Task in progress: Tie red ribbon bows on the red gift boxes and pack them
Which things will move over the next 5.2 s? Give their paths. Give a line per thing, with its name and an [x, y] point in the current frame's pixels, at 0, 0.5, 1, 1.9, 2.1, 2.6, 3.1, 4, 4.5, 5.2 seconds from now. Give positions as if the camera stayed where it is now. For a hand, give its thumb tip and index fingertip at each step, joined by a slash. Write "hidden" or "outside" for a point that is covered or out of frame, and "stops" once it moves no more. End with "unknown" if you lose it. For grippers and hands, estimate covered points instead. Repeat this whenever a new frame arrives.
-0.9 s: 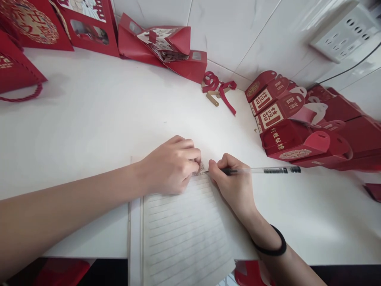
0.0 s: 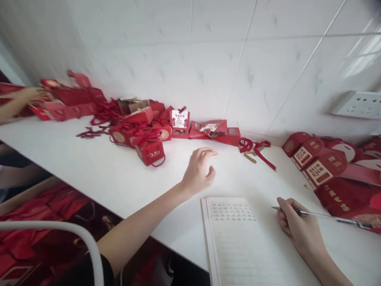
clear pen with black grip: [321, 217] hidden hidden outside outside outside outside outside outside [213, 268]
red gift box with ribbon and cord handle: [151, 150] [150, 149] [107, 204] [178, 225] [178, 228] [176, 220] [177, 222] [181, 225] [180, 225] [183, 228]
left hand: [209, 166]/[216, 156] [148, 162]/[135, 143] [76, 241]/[55, 197] [164, 257]/[147, 213] [164, 256]/[146, 216] [159, 244]/[157, 200] [174, 215]/[172, 217] [176, 224]/[175, 227] [178, 221]/[177, 224] [179, 219]/[184, 220]

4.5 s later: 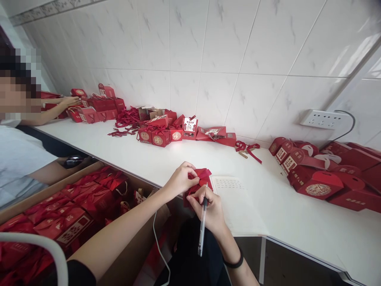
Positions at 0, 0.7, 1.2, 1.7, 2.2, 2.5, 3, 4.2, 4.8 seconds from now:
clear pen with black grip: [203, 222] [219, 195] [216, 195] [218, 198] [228, 202] [233, 208] [194, 223] [228, 197] [222, 182]
left hand: [198, 179]/[197, 180] [199, 177]/[201, 179] [200, 174]/[200, 178] [199, 180]/[199, 180] [200, 179]/[198, 180] [199, 179]/[199, 180] [199, 179]/[200, 180] [201, 178]/[200, 180] [197, 170]/[196, 167]
right hand: [190, 196]/[202, 205] [210, 177]/[212, 177] [207, 177]/[211, 179] [208, 180]/[213, 183] [217, 185]/[223, 190] [224, 187]/[230, 193] [197, 195]/[196, 201] [218, 183]/[225, 188] [208, 171]/[216, 173]

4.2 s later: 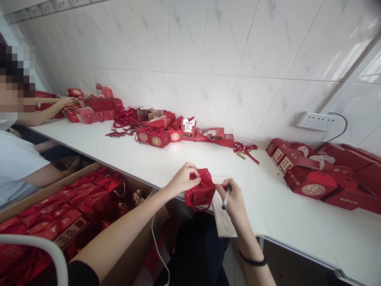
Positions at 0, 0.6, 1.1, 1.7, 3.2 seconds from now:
clear pen with black grip: [227, 197] [220, 182] [220, 184] [225, 182] [227, 184]
left hand: [200, 179]/[199, 181] [195, 170]/[194, 168] [195, 173]/[187, 178] [194, 170]/[185, 181] [194, 171]/[191, 178]
right hand: [216, 183]/[223, 189] [207, 171]/[214, 174] [208, 172]/[213, 173] [212, 173]/[215, 174] [214, 176]/[222, 180]

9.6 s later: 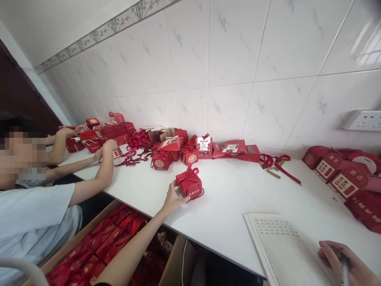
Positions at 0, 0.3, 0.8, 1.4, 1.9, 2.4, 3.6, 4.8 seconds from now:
clear pen with black grip: [344, 267] [347, 275] [270, 226] [229, 199] [233, 203] [231, 232] [234, 224] [249, 226]
red gift box with ribbon and gold emblem: [190, 184] [204, 212] [208, 219] [208, 218] [206, 217] [207, 218] [207, 217] [215, 222]
left hand: [188, 196]/[178, 180] [199, 232]/[190, 198] [194, 217]/[188, 236] [197, 223]/[194, 234] [186, 221]/[186, 230] [196, 205]/[193, 215] [193, 210]/[193, 209] [196, 207]/[198, 217]
right hand: [321, 244]/[324, 248] [321, 246]/[325, 247] [249, 201]/[250, 202] [215, 194]/[218, 193] [221, 193]/[225, 194] [219, 209]/[222, 209] [220, 204]/[222, 206] [227, 212]/[235, 212]

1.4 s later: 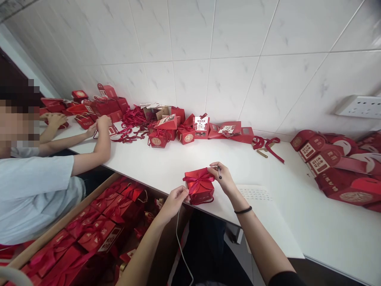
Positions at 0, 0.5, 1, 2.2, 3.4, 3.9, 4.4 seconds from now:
clear pen with black grip: [219, 172] [222, 175] [218, 196] [221, 190] [233, 192] [254, 208] [274, 223]
red gift box with ribbon and gold emblem: [199, 186] [198, 186] [199, 186] [199, 186] [205, 189] [206, 193] [187, 174]
left hand: [190, 189]/[187, 198] [180, 188]/[180, 195] [190, 175]/[187, 183] [187, 180]/[187, 179] [190, 178]/[191, 186] [198, 180]/[195, 171] [174, 168]/[185, 167]
right hand: [207, 168]/[210, 167] [213, 167]/[216, 168] [210, 179]/[212, 179] [211, 175]/[213, 177] [216, 181]/[223, 181] unknown

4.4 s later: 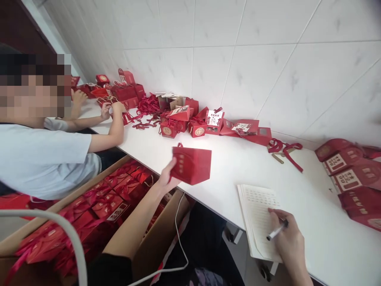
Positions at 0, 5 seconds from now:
red gift box with ribbon and gold emblem: [192, 165] [32, 274]
left hand: [180, 157]/[191, 158] [40, 274]/outside

